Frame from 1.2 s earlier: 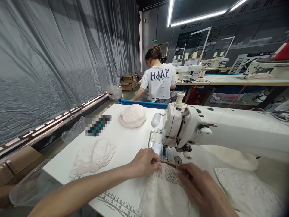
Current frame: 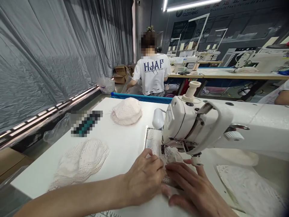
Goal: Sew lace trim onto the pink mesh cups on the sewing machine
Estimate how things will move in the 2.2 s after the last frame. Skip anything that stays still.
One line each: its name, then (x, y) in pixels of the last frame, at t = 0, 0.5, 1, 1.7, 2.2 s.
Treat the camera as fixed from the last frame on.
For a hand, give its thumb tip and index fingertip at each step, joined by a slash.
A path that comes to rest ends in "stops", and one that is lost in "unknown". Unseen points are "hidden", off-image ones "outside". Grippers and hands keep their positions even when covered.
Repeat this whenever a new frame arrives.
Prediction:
pale pink mesh cup with lace: (166, 160) (168, 159) (167, 159) (164, 151) (161, 147)
left hand: (171, 186)/(161, 175) (159, 163)/(162, 170) (160, 168)/(162, 175) (162, 164)/(165, 163) (160, 161)/(161, 162)
right hand: (169, 196)/(166, 176) (180, 179)/(168, 178) (179, 183)/(167, 179) (169, 181)/(167, 161) (169, 184)/(168, 165)

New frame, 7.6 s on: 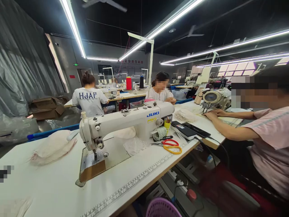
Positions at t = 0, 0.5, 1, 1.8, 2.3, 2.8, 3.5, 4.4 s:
pale pink mesh cup with lace: hidden hidden outside outside outside outside outside (68, 195)

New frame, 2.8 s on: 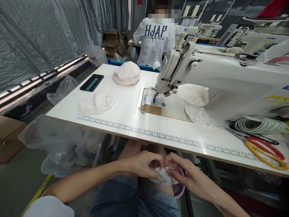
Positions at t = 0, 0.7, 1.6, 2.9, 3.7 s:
pale pink mesh cup with lace: (163, 176) (157, 166) (137, 116) (137, 107) (138, 101)
left hand: (161, 183)/(162, 171) (157, 166)/(148, 164) (149, 103)/(147, 102) (155, 105)/(153, 106) (154, 103)/(153, 102)
right hand: (167, 167)/(166, 169) (167, 162)/(173, 170) (155, 111)/(162, 115) (166, 111)/(156, 108) (162, 111)/(156, 108)

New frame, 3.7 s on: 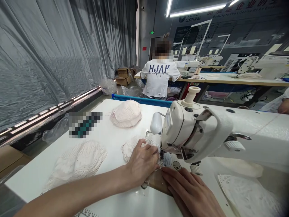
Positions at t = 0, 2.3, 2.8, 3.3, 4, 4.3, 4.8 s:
pale pink mesh cup with lace: (138, 151) (127, 159) (208, 197) (247, 209) stops
pale pink mesh cup with lace: (248, 196) (239, 199) outside outside outside outside outside
left hand: (160, 163)/(157, 160) (142, 200)/(158, 191) outside outside outside outside unknown
right hand: (174, 187)/(162, 176) outside/(253, 214) unknown

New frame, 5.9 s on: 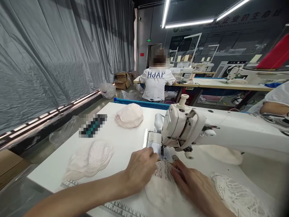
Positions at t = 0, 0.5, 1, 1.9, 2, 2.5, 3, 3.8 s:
pale pink mesh cup with lace: (166, 190) (162, 183) (162, 156) (166, 154) (166, 155) (165, 155) (165, 156) (161, 145)
left hand: (153, 164)/(156, 163) (159, 169)/(160, 173) (156, 147)/(154, 151) (160, 157)/(164, 158) (162, 157)/(163, 159) (160, 160)/(162, 166) (160, 162)/(163, 165) (164, 159)/(166, 154)
right hand: (175, 168)/(174, 169) (173, 178)/(166, 175) (176, 153)/(168, 152) (170, 173)/(169, 168) (174, 167)/(171, 168) (178, 172)/(169, 174) (173, 173)/(167, 176) (168, 175)/(167, 158)

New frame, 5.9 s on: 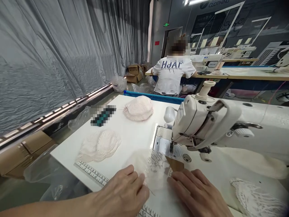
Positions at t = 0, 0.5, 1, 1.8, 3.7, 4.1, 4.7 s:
pale pink mesh cup with lace: (148, 171) (141, 181) (142, 176) (141, 177) (146, 156) (154, 143) (153, 138)
left hand: (143, 190)/(145, 190) (168, 174)/(186, 166) (160, 160)/(168, 155) (159, 159)/(168, 158) (161, 156)/(157, 163) (164, 145)/(161, 151) (167, 157)/(167, 160)
right hand: (183, 187)/(170, 185) (188, 196)/(171, 179) (183, 180)/(171, 178) (181, 188)/(169, 177) unknown

